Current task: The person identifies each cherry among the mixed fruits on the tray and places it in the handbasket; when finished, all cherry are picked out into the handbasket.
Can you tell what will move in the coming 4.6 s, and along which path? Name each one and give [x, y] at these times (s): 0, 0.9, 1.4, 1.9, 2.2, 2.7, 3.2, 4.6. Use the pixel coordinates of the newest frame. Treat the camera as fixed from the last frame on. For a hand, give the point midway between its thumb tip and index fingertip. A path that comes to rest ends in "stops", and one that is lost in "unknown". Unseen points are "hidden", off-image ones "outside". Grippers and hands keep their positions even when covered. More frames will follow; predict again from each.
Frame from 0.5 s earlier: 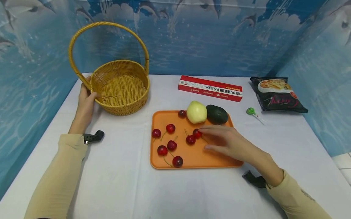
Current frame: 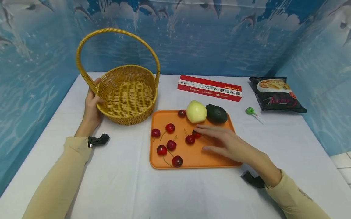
red cherry: [196, 134] [202, 142] [198, 134] [175, 111] [161, 103] [144, 107] stops
right hand: [205, 141] [205, 145] [202, 137] [177, 113] [163, 104] [158, 99] [163, 111] [171, 125]

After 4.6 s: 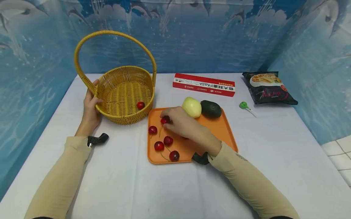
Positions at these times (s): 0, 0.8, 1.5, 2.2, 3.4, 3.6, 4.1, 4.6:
red cherry: [165, 120] [155, 116] [134, 100] [133, 111] stops
red cherry: [152, 130] [152, 130] [152, 130] [152, 130] [153, 132] [153, 133] [153, 130] [151, 113]
right hand: [167, 122] [157, 118] [135, 101] [139, 101] [155, 134] [155, 134] [155, 132] [154, 114]

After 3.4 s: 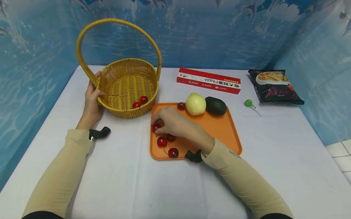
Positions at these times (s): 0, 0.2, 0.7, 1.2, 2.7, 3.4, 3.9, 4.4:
red cherry: [156, 128] [156, 129] [156, 125] [155, 108] [143, 95] stops
right hand: [158, 130] [159, 130] [158, 128] [158, 110] [162, 92] [185, 111] [195, 129] [190, 133]

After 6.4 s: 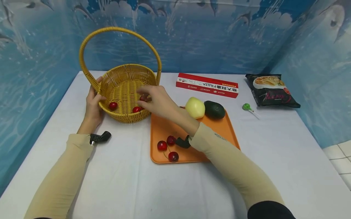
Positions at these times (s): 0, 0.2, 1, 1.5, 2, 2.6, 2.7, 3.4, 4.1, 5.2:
red cherry: [171, 141] [171, 141] [171, 141] [171, 141] [171, 140] [169, 137] [168, 133] [141, 104] [128, 108] [128, 108]
right hand: [142, 98] [149, 100] [170, 126] [172, 138] [175, 141] [173, 138] [172, 135] [144, 107] [133, 96] [161, 123]

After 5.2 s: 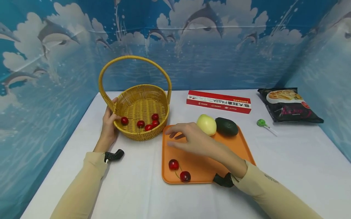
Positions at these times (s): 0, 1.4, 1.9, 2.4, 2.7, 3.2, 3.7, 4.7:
red cherry: [173, 164] [174, 165] [173, 165] [172, 163] [172, 158] [164, 132] [147, 115] [130, 127]
right hand: [172, 140] [179, 166] [177, 167] [176, 165] [177, 161] [168, 133] [152, 116] [178, 143]

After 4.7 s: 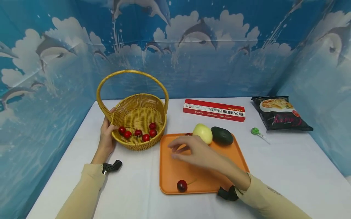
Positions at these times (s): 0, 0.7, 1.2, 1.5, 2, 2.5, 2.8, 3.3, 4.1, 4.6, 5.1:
dark red cherry: [182, 186] [182, 186] [181, 179] [180, 178] [180, 175] [181, 173] [174, 153] [154, 127] [145, 115] [134, 118] [134, 118]
right hand: [175, 153] [183, 182] stops

